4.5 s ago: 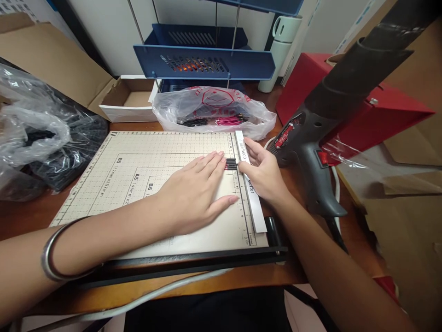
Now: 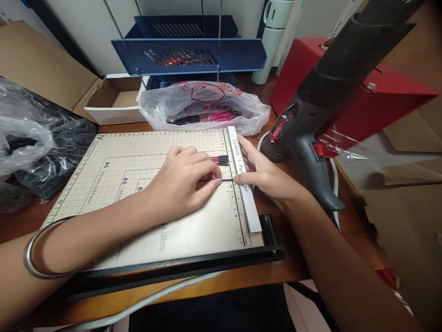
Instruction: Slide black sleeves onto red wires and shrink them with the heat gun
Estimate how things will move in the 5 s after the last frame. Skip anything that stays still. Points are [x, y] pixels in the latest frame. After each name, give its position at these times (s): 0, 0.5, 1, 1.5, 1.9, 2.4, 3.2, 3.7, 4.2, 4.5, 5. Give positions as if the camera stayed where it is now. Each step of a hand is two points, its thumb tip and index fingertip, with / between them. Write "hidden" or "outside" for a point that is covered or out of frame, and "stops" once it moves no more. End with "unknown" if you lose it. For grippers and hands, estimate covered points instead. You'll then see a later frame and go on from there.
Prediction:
left hand: [220, 177]/[216, 182] [217, 169]/[214, 172] [215, 162]/[211, 167] [217, 163]/[215, 167] [216, 164]/[213, 169] [217, 170]/[214, 173] [218, 171]/[216, 175] [218, 171]/[217, 175] [218, 172]/[217, 175] [218, 171]/[218, 175] [221, 176]/[216, 179]
right hand: [234, 180]/[222, 133] [232, 166]/[224, 133] [221, 160]/[226, 131] [227, 164]/[225, 132] [228, 166]/[225, 132] [230, 172]/[223, 133] [228, 174]/[222, 133] [228, 174]/[222, 134] [234, 175]/[222, 135] [234, 173]/[223, 133] [232, 176]/[222, 132]

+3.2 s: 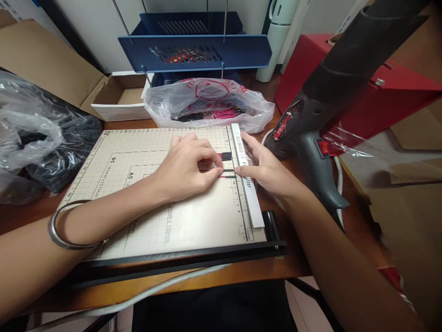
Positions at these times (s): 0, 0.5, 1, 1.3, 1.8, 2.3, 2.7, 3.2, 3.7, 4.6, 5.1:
left hand: [222, 169]/[219, 173] [222, 169]/[221, 173] [222, 170]/[221, 173] [222, 169]/[221, 173] [225, 173]/[220, 176] stops

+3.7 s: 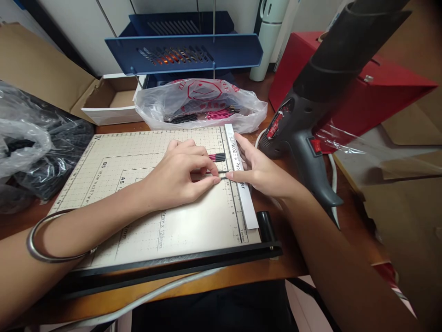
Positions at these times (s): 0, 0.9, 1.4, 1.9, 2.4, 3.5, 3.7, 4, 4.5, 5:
right hand: [222, 178]/[218, 135] [222, 179]/[219, 133] [222, 180]/[218, 133] [229, 179]/[220, 133] [230, 180]/[221, 132] [230, 180]/[219, 132] [231, 179]/[219, 132] stops

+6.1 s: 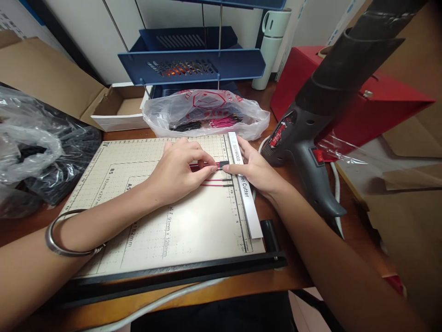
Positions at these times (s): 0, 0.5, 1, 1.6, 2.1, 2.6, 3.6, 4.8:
left hand: [218, 166]/[214, 170] [219, 169]/[216, 173] [220, 169]/[215, 174] [219, 169]/[217, 174] [218, 170]/[216, 174] [220, 171]/[217, 175] [219, 173]/[218, 179] [218, 167]/[216, 171]
right hand: [222, 169]/[224, 137] [223, 172]/[223, 137] [231, 171]/[222, 138] [230, 172]/[223, 138] [230, 173]/[222, 137] [234, 170]/[221, 140] stops

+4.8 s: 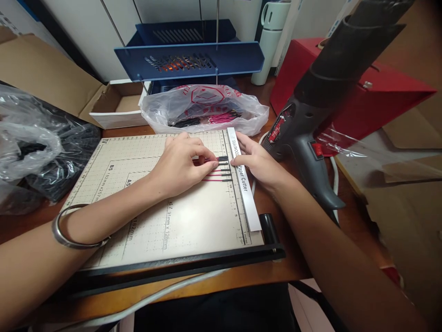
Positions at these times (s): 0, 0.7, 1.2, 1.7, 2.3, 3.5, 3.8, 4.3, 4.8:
left hand: [217, 163]/[215, 168] [217, 163]/[215, 168] [217, 163]/[215, 168] [218, 163]/[215, 168] [218, 163]/[213, 168] [219, 165]/[213, 169] [219, 163]/[213, 168] [216, 156]/[210, 160] [217, 156]/[213, 159]

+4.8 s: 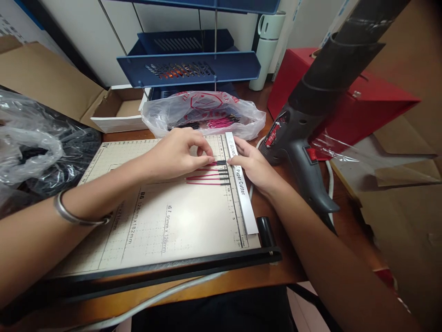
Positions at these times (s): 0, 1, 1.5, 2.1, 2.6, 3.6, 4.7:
red wire with black sleeve: hidden [208, 165] [208, 165] [217, 164] stops
red wire with black sleeve: hidden [218, 157] [217, 150] stops

